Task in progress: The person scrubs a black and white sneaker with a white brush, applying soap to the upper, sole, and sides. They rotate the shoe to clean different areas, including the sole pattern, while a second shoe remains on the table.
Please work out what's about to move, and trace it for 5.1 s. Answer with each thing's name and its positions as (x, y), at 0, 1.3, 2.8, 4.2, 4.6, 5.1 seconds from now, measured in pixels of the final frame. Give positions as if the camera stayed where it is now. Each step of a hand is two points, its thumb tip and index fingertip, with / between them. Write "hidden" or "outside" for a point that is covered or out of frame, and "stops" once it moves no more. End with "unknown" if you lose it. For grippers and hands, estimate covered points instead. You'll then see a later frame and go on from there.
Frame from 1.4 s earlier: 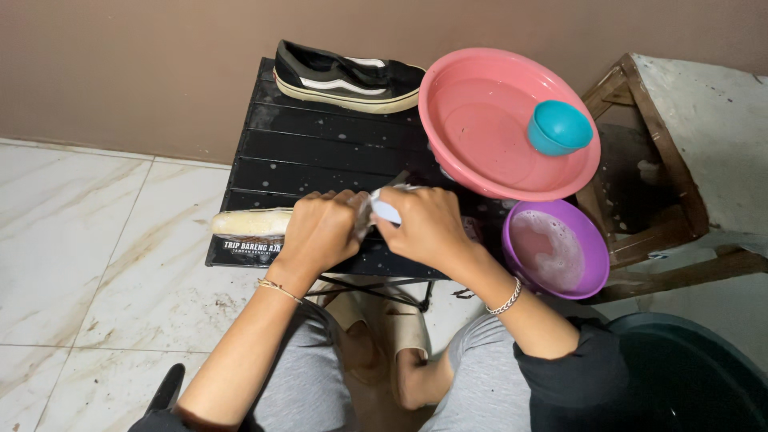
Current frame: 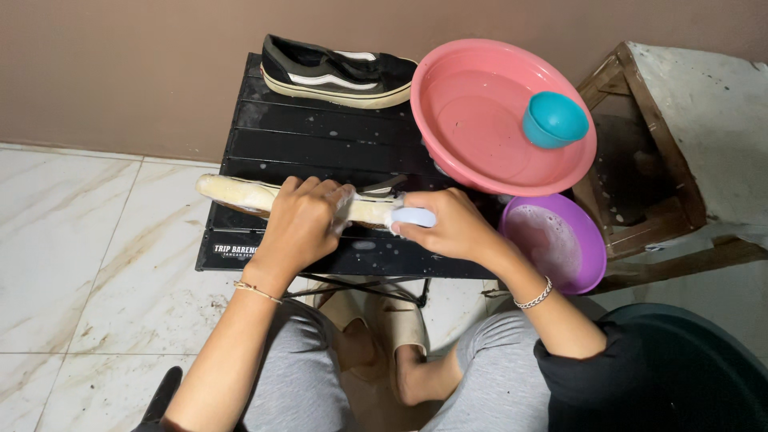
black and white sneaker: (307, 202) (303, 206) (306, 187) (315, 186) (314, 187) (351, 185)
white scrub brush: (410, 216) (430, 200) (410, 222) (412, 215) (416, 218) (472, 181)
left hand: (341, 219)/(349, 193) (373, 217)/(374, 174) (357, 217)/(371, 176) (364, 213)/(394, 186) (365, 215)/(392, 185) (387, 217)/(403, 180)
right hand: (398, 227)/(412, 225) (417, 202)/(439, 209) (393, 226)/(411, 228) (401, 218)/(421, 223) (400, 219)/(421, 223) (468, 160)/(478, 181)

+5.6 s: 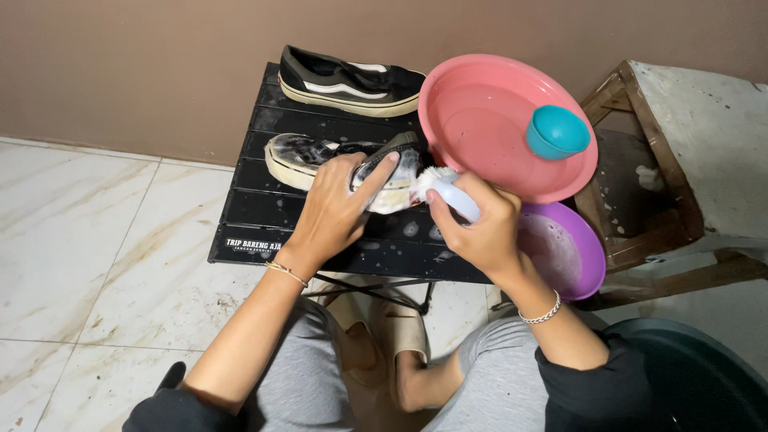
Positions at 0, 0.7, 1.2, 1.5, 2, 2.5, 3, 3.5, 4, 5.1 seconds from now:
black and white sneaker: (346, 170) (343, 170) (343, 171) (342, 166) (341, 169) (342, 170) (340, 171) (340, 173) (387, 180) (355, 176)
white scrub brush: (446, 194) (439, 194) (442, 203) (433, 213) (439, 198) (428, 218) (437, 201) (438, 205) (464, 179) (397, 216)
left hand: (368, 190)/(394, 158) (375, 193)/(404, 169) (373, 199)/(405, 171) (372, 192)/(400, 163) (372, 193)/(400, 162) (373, 201)/(408, 176) (371, 197)/(400, 168) (367, 198)/(396, 166) (394, 204)/(390, 163) (361, 224)/(366, 153)
right hand: (435, 186)/(450, 203) (423, 188)/(442, 206) (428, 204)/(452, 216) (417, 213)/(441, 225) (422, 191)/(441, 208) (415, 218)/(437, 224) (420, 195)/(443, 212) (424, 204)/(447, 215) (451, 174)/(460, 190) (386, 213)/(407, 226)

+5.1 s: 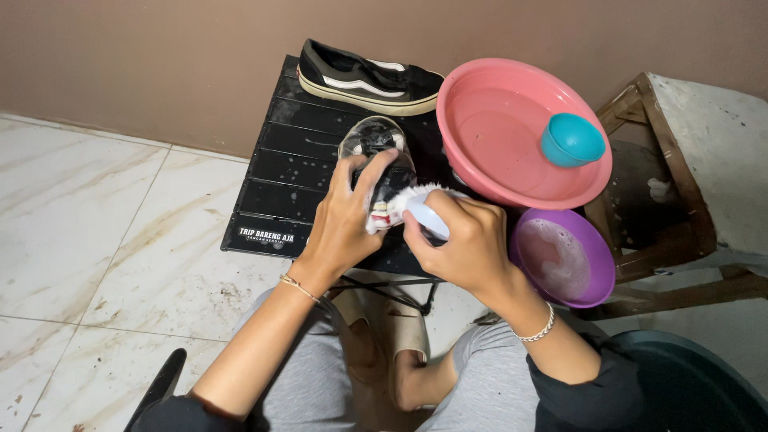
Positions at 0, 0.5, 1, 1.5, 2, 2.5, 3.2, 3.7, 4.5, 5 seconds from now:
black and white sneaker: (378, 172) (384, 172) (383, 173) (381, 168) (387, 172) (397, 178) (385, 172) (377, 169) (370, 165) (363, 162)
white scrub brush: (422, 212) (407, 228) (425, 209) (402, 232) (424, 211) (415, 234) (415, 226) (421, 191) (406, 210) (409, 192)
left hand: (379, 220)/(393, 149) (394, 210)/(369, 146) (388, 217)/(362, 151) (396, 208)/(352, 147) (396, 215)/(371, 143) (405, 234)/(414, 174) (393, 212)/(366, 148) (377, 209)/(352, 143) (377, 208)/(335, 141) (367, 204)/(325, 135)
right hand: (412, 209)/(432, 223) (383, 234)/(409, 245) (409, 205)/(431, 219) (379, 240)/(406, 250) (409, 206)/(434, 222) (401, 240)/(423, 244) (394, 229)/(423, 242) (403, 185)/(425, 206) (388, 210)/(413, 223) (395, 184)/(414, 204)

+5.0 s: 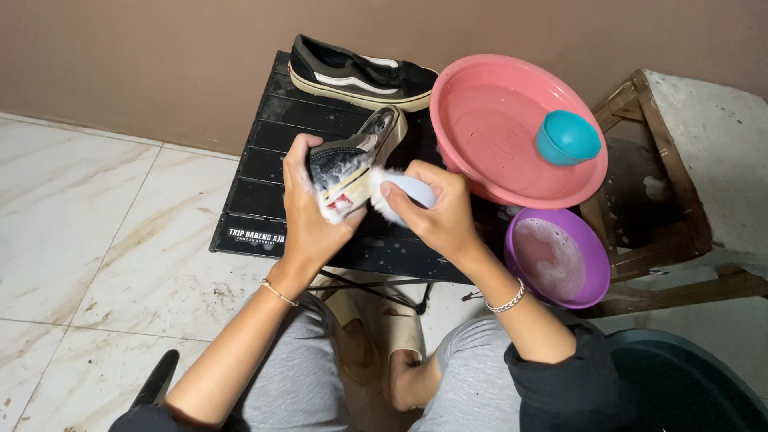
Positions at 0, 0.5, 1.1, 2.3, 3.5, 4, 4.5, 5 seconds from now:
black and white sneaker: (354, 162) (331, 153) (329, 175) (337, 179) (343, 191) stops
white scrub brush: (401, 192) (389, 182) (333, 209) (303, 221) (350, 190) (322, 223) (346, 195) (347, 204)
left hand: (358, 204)/(314, 135) (335, 196)/(272, 131) (302, 250)/(264, 206) (300, 254)/(269, 211) (293, 257)/(274, 211) (294, 256)/(273, 211) (296, 259)/(278, 214) (300, 262)/(280, 217)
right hand: (386, 184)/(406, 205) (378, 180)/(397, 192) (324, 218)/(333, 211) (296, 235)/(295, 224) (339, 195)/(355, 194) (310, 231)/(322, 224) (337, 200)/(352, 201) (332, 216)/(343, 205)

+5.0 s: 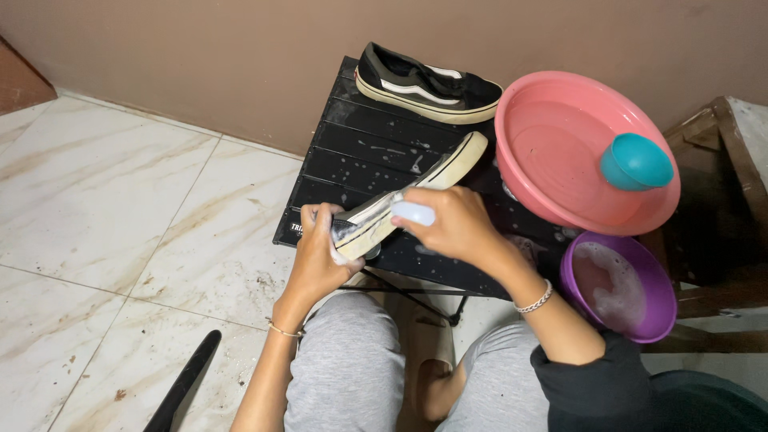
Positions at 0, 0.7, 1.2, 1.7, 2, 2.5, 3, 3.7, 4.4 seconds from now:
black and white sneaker: (408, 197) (410, 203) (409, 207) (413, 207) (415, 210) stops
white scrub brush: (412, 211) (510, 213) (605, 286) (523, 202) (461, 195) (439, 209) (477, 186) (465, 198) (456, 202)
left hand: (356, 263)/(342, 217) (358, 264)/(343, 217) (360, 264)/(342, 215) (373, 264)/(347, 213) (374, 264)/(352, 217) (378, 264)/(353, 215) (377, 266)/(358, 219) stops
right hand: (397, 221)/(408, 211) (496, 203)/(511, 204) (573, 255)/(589, 262) (516, 215)/(511, 211) (441, 220)/(438, 209) (418, 244)/(419, 243) (456, 211)/(461, 213) (449, 200)/(458, 206) (443, 208)/(451, 210)

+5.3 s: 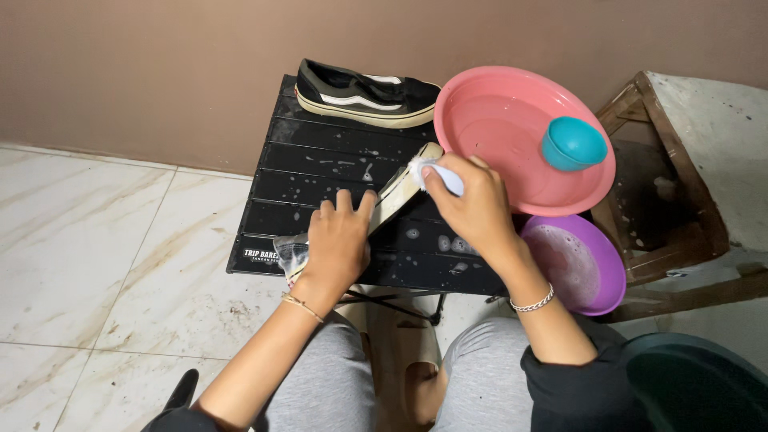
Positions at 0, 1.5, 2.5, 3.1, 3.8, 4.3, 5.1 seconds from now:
black and white sneaker: (360, 220) (353, 231) (350, 230) (347, 230) (348, 233) (345, 229) (344, 227)
white scrub brush: (437, 176) (451, 184) (448, 191) (439, 196) (404, 228) (436, 191) (436, 192)
left hand: (354, 239)/(365, 194) (337, 257)/(365, 223) (340, 262)/(362, 218) (333, 256)/(356, 217) (330, 256)/(360, 222) (335, 254)/(358, 215) (336, 256)/(357, 214)
right hand: (426, 170)/(431, 176) (434, 200)/(442, 201) (428, 208)/(439, 212) (429, 207)/(436, 213) (386, 257)/(395, 258) (421, 202)/(433, 201) (423, 191)/(434, 198)

